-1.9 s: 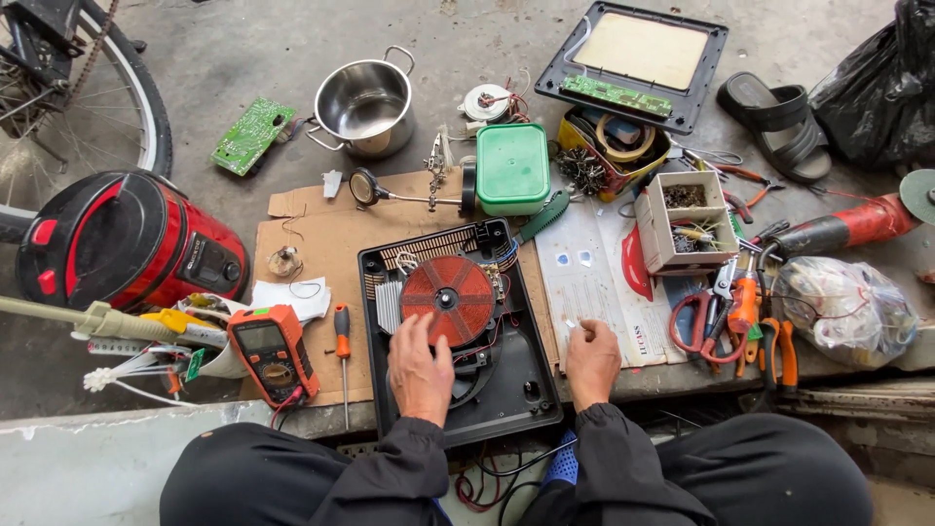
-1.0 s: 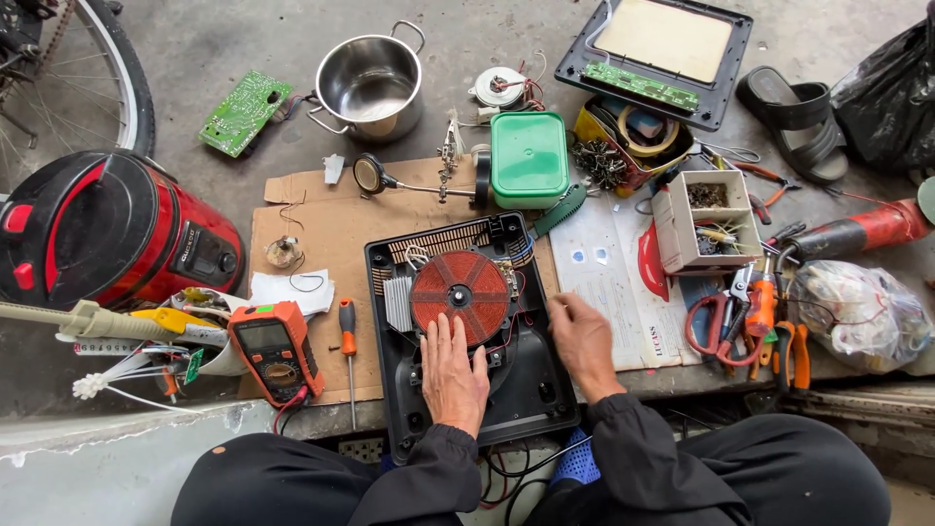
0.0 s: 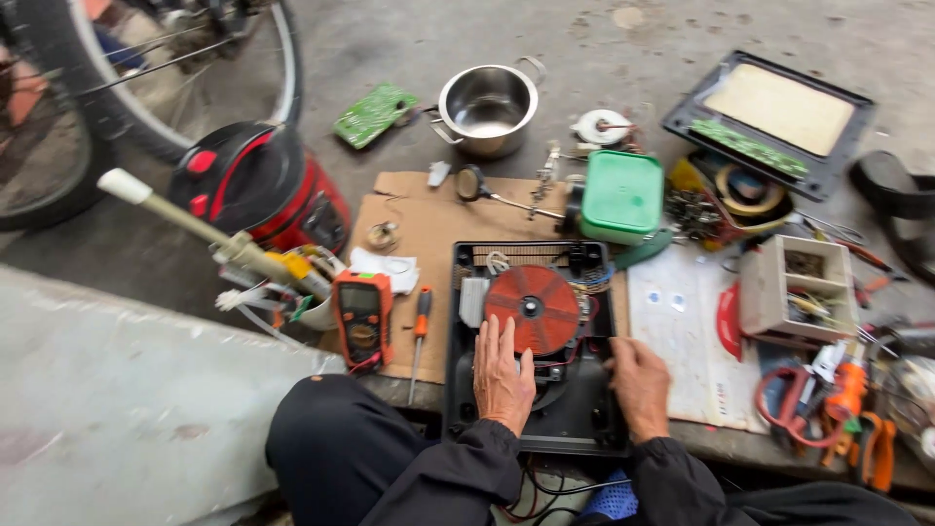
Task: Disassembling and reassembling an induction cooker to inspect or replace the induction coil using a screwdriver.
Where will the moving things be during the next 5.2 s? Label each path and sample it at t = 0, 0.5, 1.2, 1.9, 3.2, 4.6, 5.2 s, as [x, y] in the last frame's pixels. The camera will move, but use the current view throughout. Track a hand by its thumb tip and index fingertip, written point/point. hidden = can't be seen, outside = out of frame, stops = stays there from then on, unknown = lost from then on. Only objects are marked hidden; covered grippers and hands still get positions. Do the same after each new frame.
open black induction cooker base with copper coil: [532, 348] [526, 346] [632, 407] [595, 400] [527, 335] stops
left hand: [526, 355]/[506, 321] [446, 353]/[447, 347] [546, 433]/[534, 413] [536, 434]/[498, 406] [413, 342]/[415, 326] [468, 428]/[466, 426] [496, 417]/[489, 421]
right hand: [620, 346]/[611, 348] [604, 350]/[598, 378] [739, 413]/[754, 437] [695, 406]/[699, 431] [588, 408]/[596, 394] [654, 374]/[650, 365] [594, 406]/[607, 406]

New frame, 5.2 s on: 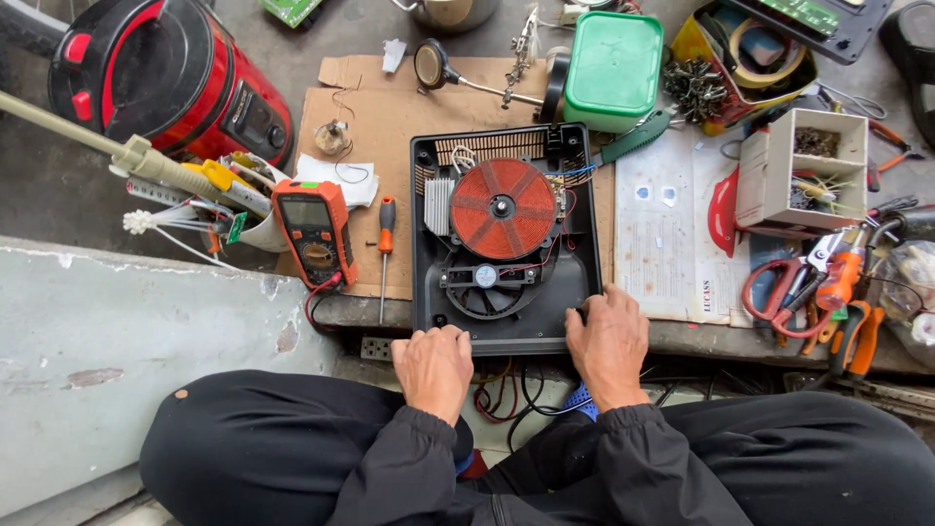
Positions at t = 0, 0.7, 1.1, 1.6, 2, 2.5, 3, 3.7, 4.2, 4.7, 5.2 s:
large orange screwdriver with clear collar: [843, 273] [843, 273] [843, 273] [843, 273] [843, 273] [839, 269] outside [567, 279] [571, 301] [595, 306] [588, 286]
left hand: [466, 334]/[460, 338] [498, 334]/[493, 338] [501, 332]/[499, 335] [535, 287]/[556, 289] [536, 278]/[549, 279] [535, 296]/[544, 299] [546, 288]/[556, 287] [452, 255]/[469, 252] [465, 262]/[480, 256] [529, 271]/[543, 267] [542, 264]/[554, 257]
right hand: [570, 318]/[584, 316] [567, 312]/[575, 323] [567, 312]/[575, 312] [545, 295]/[549, 291] [659, 259]/[675, 247] [811, 296]/[808, 308] outside [604, 295]/[608, 267] [597, 321]/[608, 284] [599, 326]/[622, 302] [594, 306]/[612, 285]

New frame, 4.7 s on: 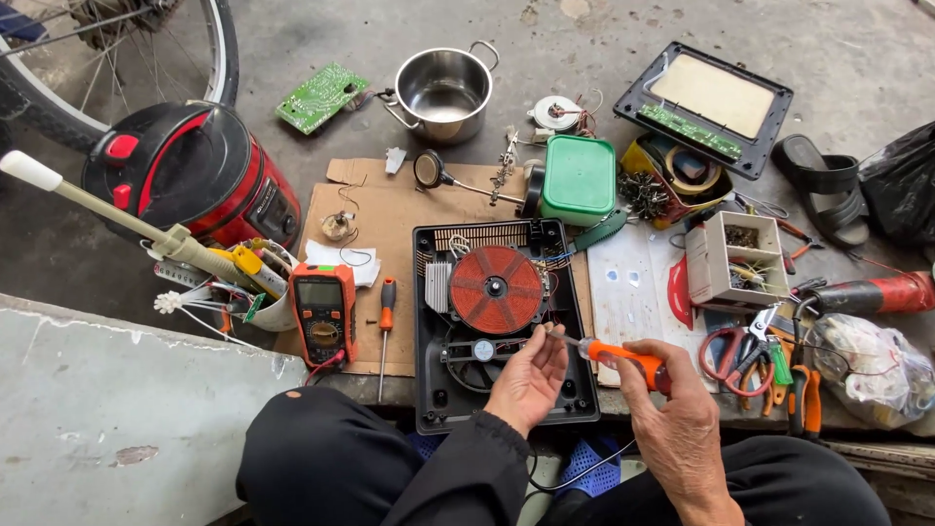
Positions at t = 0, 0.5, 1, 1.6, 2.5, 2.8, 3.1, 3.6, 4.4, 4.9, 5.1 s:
large orange screwdriver with clear collar: [611, 355] [598, 341] [587, 335] [579, 326] [558, 281] [543, 302] [535, 292] [547, 274] [563, 281] [561, 286] [572, 285]
left hand: [538, 331]/[548, 328] [544, 326]/[553, 320] [537, 326]/[548, 322] [534, 324]/[546, 322] [440, 338]/[436, 326] [415, 356]/[407, 345] [430, 381]/[422, 364] [561, 307]/[532, 277] [562, 304]/[560, 277] [572, 303]/[564, 292] [527, 297]/[521, 281]
right hand: [616, 372]/[632, 351] [605, 358]/[618, 339] [593, 349]/[605, 331] [582, 337]/[594, 317] [540, 290]/[545, 269] [545, 312]/[530, 313] [528, 303]/[529, 293] [521, 267]/[573, 281] [555, 292]/[567, 275] [558, 293]/[572, 289] [565, 269]/[593, 263]

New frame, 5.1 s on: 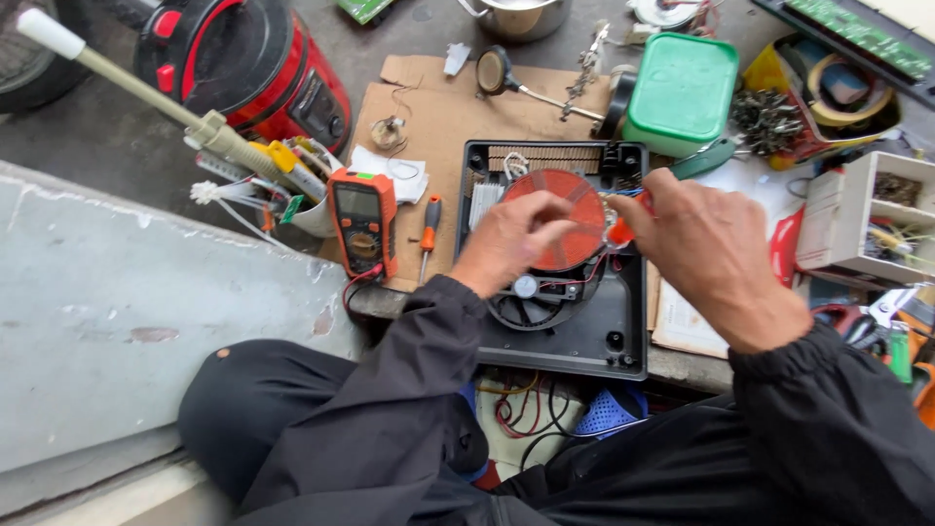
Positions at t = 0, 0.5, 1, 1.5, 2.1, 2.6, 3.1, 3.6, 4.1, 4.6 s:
large orange screwdriver with clear collar: [622, 228] [616, 232] [616, 241] [610, 237] [599, 244] [602, 228] [594, 237] [592, 237] [600, 238] [607, 235]
left hand: [567, 236]/[562, 217] [447, 334]/[454, 328] [467, 347]/[458, 338] [469, 348]/[460, 334] [470, 351]/[457, 336] [471, 350]/[459, 330] [472, 348]/[457, 330] [475, 353]/[435, 312] [472, 344]/[434, 311] [468, 346]/[434, 314]
right hand: [616, 207]/[655, 203] [608, 212]/[652, 211] [613, 227]/[650, 223] [609, 242]/[615, 201] [595, 239]/[628, 235] [594, 214]/[644, 214] [583, 220]/[637, 227] [579, 222]/[635, 234] [592, 223]/[648, 228] [601, 220]/[656, 228]

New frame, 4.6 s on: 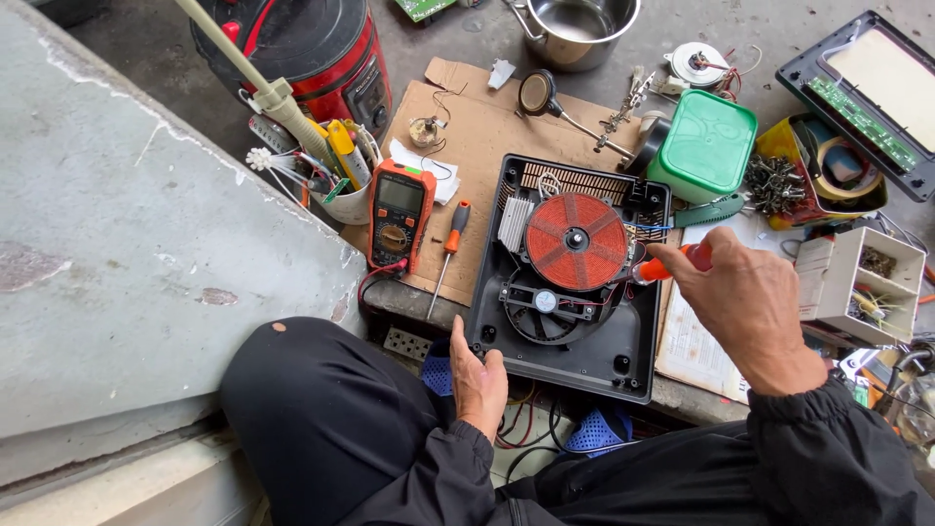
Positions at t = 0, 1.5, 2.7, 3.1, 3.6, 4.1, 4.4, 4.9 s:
large orange screwdriver with clear collar: [660, 267] [656, 265] [492, 362] [498, 365] [529, 358] [565, 365] [581, 367] [623, 355]
left hand: [491, 356]/[457, 320] [474, 366]/[459, 336] [475, 363]/[461, 336] [471, 350]/[455, 325] [475, 336]/[466, 312] [486, 323]/[482, 313] [489, 312]/[484, 310] [515, 294]/[529, 292]
right hand: [659, 252]/[708, 268] [653, 270]/[674, 248] [491, 392]/[495, 364] [500, 398]/[502, 371] [530, 388]/[540, 362] [568, 391]/[591, 369] [591, 388]/[612, 369] [658, 377]/[675, 362]

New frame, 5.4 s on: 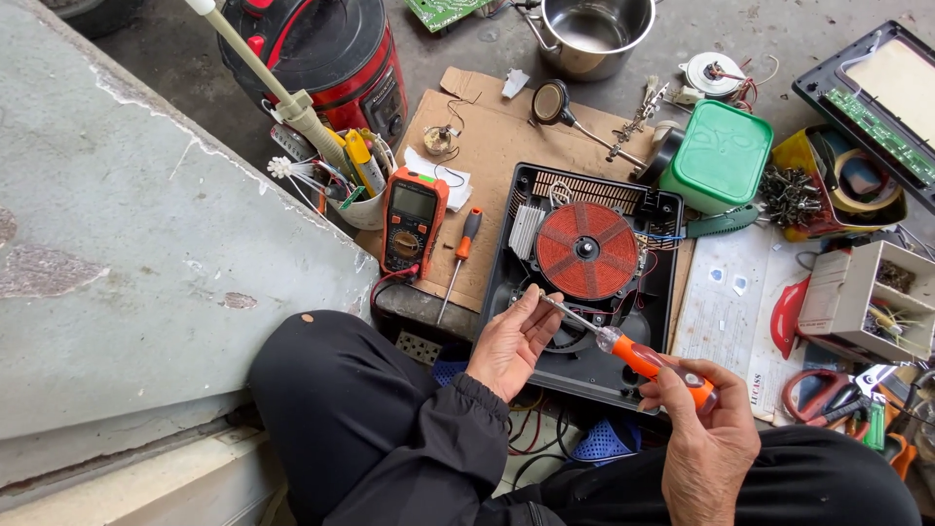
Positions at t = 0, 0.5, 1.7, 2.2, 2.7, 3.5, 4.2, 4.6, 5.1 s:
large orange screwdriver with clear collar: [633, 354] [597, 318] [554, 238] [540, 224] [545, 224] [544, 229] stops
left hand: [529, 293]/[538, 295] [530, 276]/[543, 274] [529, 276]/[525, 264] [545, 244]/[545, 234] [556, 248]/[553, 228] [551, 253]/[542, 242] [548, 252]/[546, 237] [476, 286]/[467, 260] [448, 266]/[445, 260]
right hand: [664, 380]/[687, 363] [604, 359]/[612, 330] [536, 236]/[572, 236] [537, 232]/[557, 218] [538, 232]/[567, 224] [530, 235]/[562, 230] [526, 224]/[563, 226] [532, 224]/[551, 213] [539, 238]/[545, 220]

